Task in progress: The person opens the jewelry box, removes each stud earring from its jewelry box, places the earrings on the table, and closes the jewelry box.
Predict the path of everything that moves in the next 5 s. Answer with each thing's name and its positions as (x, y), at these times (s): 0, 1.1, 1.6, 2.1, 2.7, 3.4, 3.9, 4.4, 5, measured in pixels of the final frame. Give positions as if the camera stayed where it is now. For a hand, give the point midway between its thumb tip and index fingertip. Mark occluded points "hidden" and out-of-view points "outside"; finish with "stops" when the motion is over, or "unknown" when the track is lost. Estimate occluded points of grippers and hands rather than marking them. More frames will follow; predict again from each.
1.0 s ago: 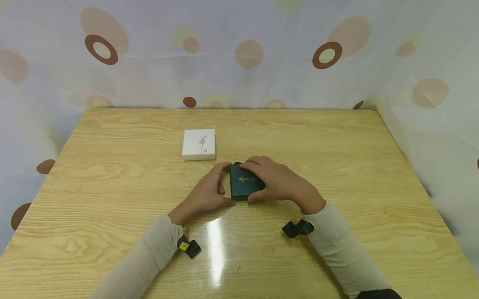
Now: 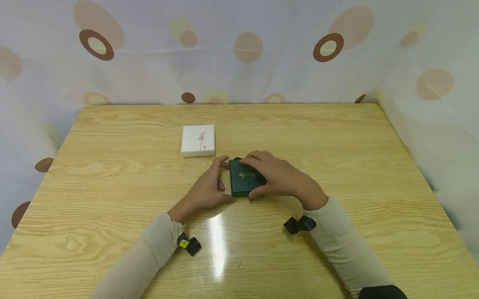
green jewelry box lid with gold lettering: (246, 175) (253, 169) (264, 160) (281, 153) (291, 147) (294, 145) stops
green jewelry box base with black insert: (245, 194) (246, 189) (247, 180) stops
right hand: (249, 177) (255, 172) (266, 163) (282, 156) (292, 149) (295, 148) (295, 148) (285, 145) (258, 172)

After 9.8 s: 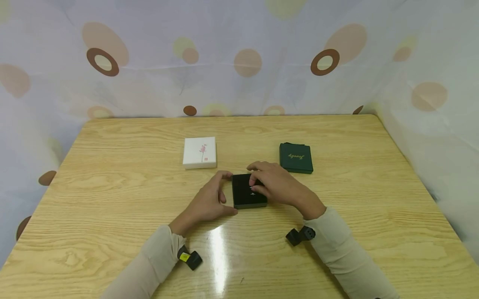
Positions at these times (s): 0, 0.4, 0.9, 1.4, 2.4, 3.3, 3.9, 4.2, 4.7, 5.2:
small silver stud earring: (251, 188) (251, 186) (262, 178) (281, 174) (284, 177) hidden hidden hidden hidden hidden
right hand: (257, 187) (257, 186) (268, 178) (288, 175) (289, 178) (259, 193) stops

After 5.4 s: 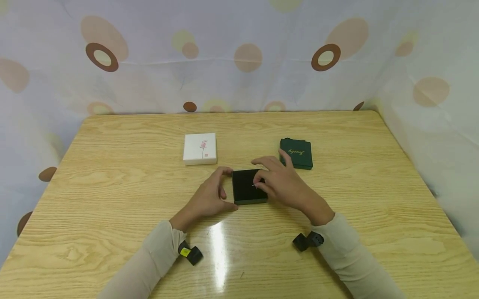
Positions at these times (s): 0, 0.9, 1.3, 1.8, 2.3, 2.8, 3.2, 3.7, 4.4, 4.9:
green jewelry box lid with gold lettering: (296, 152) (296, 152) (296, 152) (296, 152) (296, 152) (295, 152) (294, 151) (281, 153) (250, 182) (249, 183)
green jewelry box base with black insert: (249, 187) (250, 186) (249, 187) (249, 187) (249, 187) (249, 187) (249, 187) (249, 186) (247, 202) (246, 203)
small silver stud earring: (254, 184) (290, 171) (290, 173) (291, 173) (291, 173) (291, 173) hidden hidden hidden hidden
right hand: (261, 184) (296, 171) (295, 173) (298, 166) (295, 153) (294, 153) (293, 152) (280, 155) (250, 183) (248, 184)

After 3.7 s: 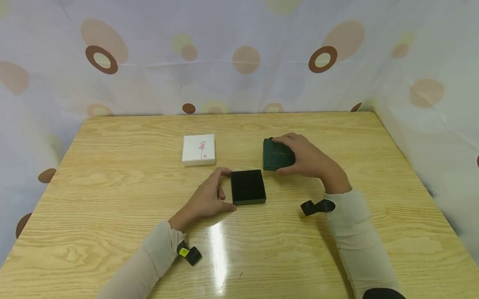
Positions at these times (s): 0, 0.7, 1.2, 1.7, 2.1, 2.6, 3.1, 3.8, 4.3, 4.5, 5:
green jewelry box lid with gold lettering: (279, 153) (248, 182) (247, 183) (246, 184) (246, 185) (246, 185) (247, 185) (249, 185) (259, 175) (266, 167) (280, 153)
green jewelry box base with black insert: (248, 187) (246, 202) (245, 203) (244, 203) (244, 203) (245, 203) (245, 204) (247, 203) (257, 193) (263, 185) (276, 170)
left hand: (240, 187) (240, 187) (240, 187) (239, 186) (239, 187) (239, 186) (238, 186) (214, 157) (200, 148) stops
right hand: (278, 156) (249, 184) (246, 184) (246, 186) (245, 187) (246, 186) (249, 187) (250, 185) (258, 172) (264, 166) (277, 154)

